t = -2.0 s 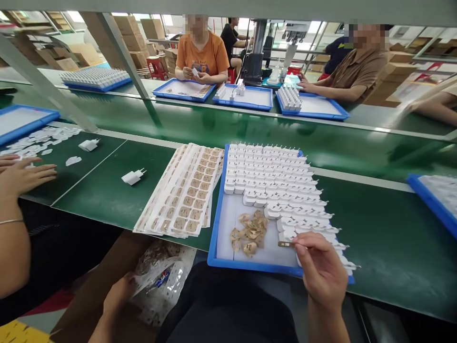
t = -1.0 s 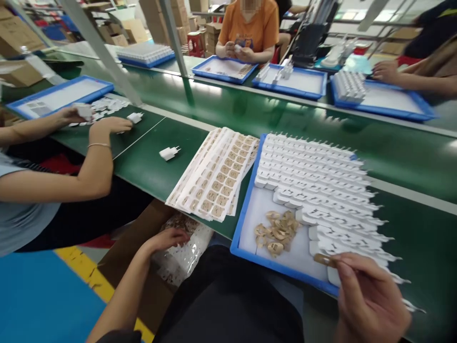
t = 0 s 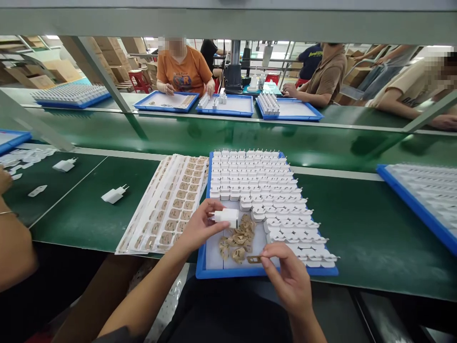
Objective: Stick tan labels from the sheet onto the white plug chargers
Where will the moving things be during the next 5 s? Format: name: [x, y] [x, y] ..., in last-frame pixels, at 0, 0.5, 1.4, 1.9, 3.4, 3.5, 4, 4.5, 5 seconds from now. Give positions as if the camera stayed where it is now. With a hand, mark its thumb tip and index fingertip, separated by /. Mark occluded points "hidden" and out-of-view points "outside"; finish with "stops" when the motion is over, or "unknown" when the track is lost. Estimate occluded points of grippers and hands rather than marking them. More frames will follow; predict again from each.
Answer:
white plug charger: [227, 218] [234, 238] [230, 248] [230, 248] [234, 243] [234, 243] [232, 245] [216, 231] [129, 195]
tan label: [254, 259] [231, 265] [232, 248] [232, 248] [233, 249] [234, 249] [233, 248] [242, 234] hidden
left hand: [229, 220]/[224, 208] [227, 244]/[236, 233] [233, 261]/[234, 236] [234, 260]/[234, 237] [237, 253]/[234, 244] [237, 252]/[235, 246] [237, 254]/[231, 241] [219, 239]/[214, 224] [129, 200]/[123, 194]
right hand: [265, 257]/[263, 258] [239, 259]/[239, 262] [241, 239]/[241, 241] [238, 242]/[240, 241] [239, 243]/[236, 238] [238, 243]/[236, 240] [240, 240]/[234, 234] [249, 235]/[245, 230] [236, 233]/[230, 223]

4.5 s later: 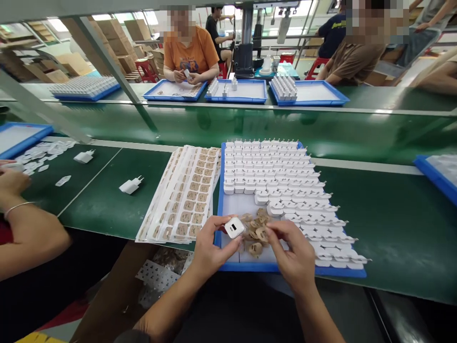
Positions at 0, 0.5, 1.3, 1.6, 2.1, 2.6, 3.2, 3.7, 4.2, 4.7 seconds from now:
white plug charger: [233, 228] [144, 188] [129, 186] stops
white plug charger: hidden hidden hidden hidden hidden [263, 199] [263, 199] [263, 199] [266, 200] [259, 230]
tan label: hidden hidden hidden hidden hidden hidden [253, 248] [270, 249] [276, 248] [260, 256]
sheet of tan labels: [196, 194] [196, 194] [196, 194] [193, 195] [192, 201] [220, 218] [220, 222] [214, 215] [204, 202] [204, 202]
left hand: [236, 236]/[232, 221] [145, 193]/[139, 187] [163, 203]/[165, 196] [168, 217]/[176, 213] [185, 220]/[197, 212] [239, 243]/[243, 230] [227, 239]/[232, 239] [243, 223]/[240, 223] [262, 203]/[267, 199] [250, 230]/[249, 208]
right hand: [270, 234]/[266, 228] [254, 230]/[247, 220] [199, 234]/[194, 224] [198, 233]/[197, 239] [213, 246]/[205, 243] [258, 238]/[254, 228] [257, 238]/[253, 239] [279, 254]/[275, 255] [287, 249]/[285, 250] [271, 252]/[270, 253]

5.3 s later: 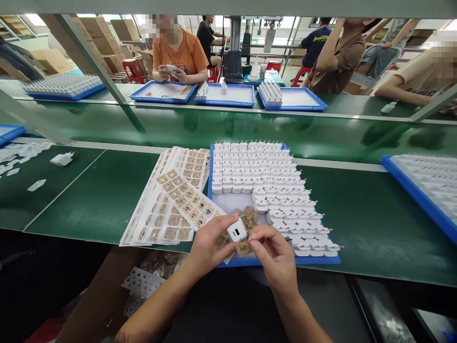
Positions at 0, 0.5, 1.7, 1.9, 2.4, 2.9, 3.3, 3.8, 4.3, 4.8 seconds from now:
white plug charger: [236, 230] [235, 235] [236, 230] [234, 230] [235, 227] [236, 227] [237, 232] [216, 221] [104, 186] [99, 188]
tan label: [243, 249] [239, 238] [238, 233] [237, 232] [240, 235] [239, 237] [240, 239] [242, 211] hidden hidden
sheet of tan labels: [193, 205] [193, 205] [193, 205] [193, 205] [193, 205] [193, 205] [193, 205] [193, 205] [193, 205] [188, 214]
left hand: [237, 240]/[240, 218] [239, 244]/[244, 225] [237, 237]/[241, 220] [236, 237]/[237, 221] [241, 239]/[240, 227] [241, 239]/[243, 228] [244, 244]/[242, 226] [221, 229]/[218, 214] [111, 189]/[97, 187] [163, 194]/[163, 187]
right hand: [252, 239]/[250, 240] [248, 230]/[247, 230] [238, 230]/[243, 219] [234, 237]/[236, 220] [239, 233]/[240, 228] [243, 230]/[241, 230] [246, 229]/[240, 228] [251, 219]/[245, 208] [241, 222]/[235, 215] [228, 225]/[226, 217]

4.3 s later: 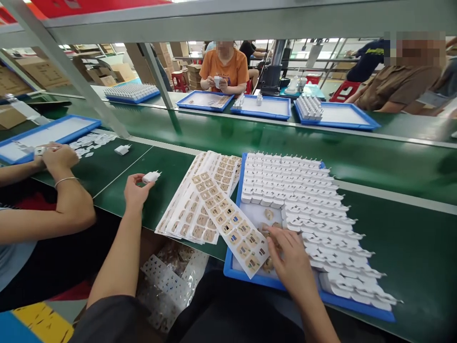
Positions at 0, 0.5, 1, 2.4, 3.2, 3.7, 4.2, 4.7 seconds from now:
white plug charger: hidden hidden [288, 222] [291, 221] [265, 239] [266, 248] stops
tan label: hidden hidden hidden [280, 261] [267, 269] [272, 252] stops
sheet of tan labels: [230, 223] [227, 221] [225, 219] [223, 203] stops
left hand: [155, 181]/[145, 177] [197, 194]/[198, 188] [240, 230]/[249, 221] [292, 232]/[294, 223] [263, 251]/[261, 229] [264, 258]/[268, 239] stops
right hand: [270, 238]/[265, 230] [254, 237]/[253, 229] [249, 238]/[245, 233] [293, 266]/[290, 267] [277, 262]/[277, 264] [283, 248]/[284, 248] [282, 248]/[281, 248] [274, 246]/[278, 246]

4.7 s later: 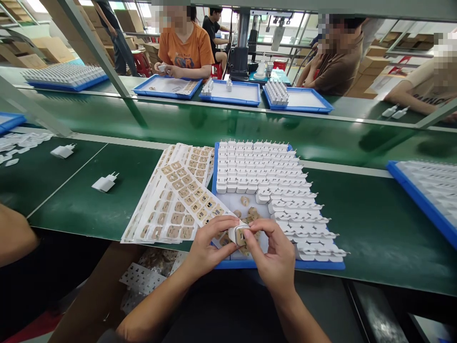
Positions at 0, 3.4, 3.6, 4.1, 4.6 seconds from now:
tan label: [242, 236] [241, 225] [239, 230] [236, 232] [235, 234]
right hand: [248, 231]/[250, 231] [241, 227]/[241, 217] [239, 229]/[239, 217] [239, 226]/[239, 224] [241, 226]/[239, 227]

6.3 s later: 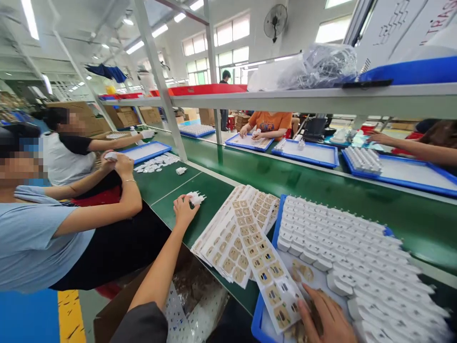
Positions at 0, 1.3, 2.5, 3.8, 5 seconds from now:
white plug charger: hidden [335, 281] [335, 281] [289, 301] [300, 312]
tan label: hidden hidden [294, 303] [301, 338] [306, 317]
sheet of tan labels: [264, 264] [252, 241] [254, 244] [259, 239] [259, 239]
left hand: [198, 204]/[193, 198] [262, 275]/[269, 257] [268, 274]/[270, 253] [299, 320]/[292, 290] [302, 327]/[302, 299]
right hand: [299, 304]/[300, 286] [270, 294]/[265, 284] [308, 314]/[303, 316] [311, 331]/[309, 332] [317, 312]/[316, 312]

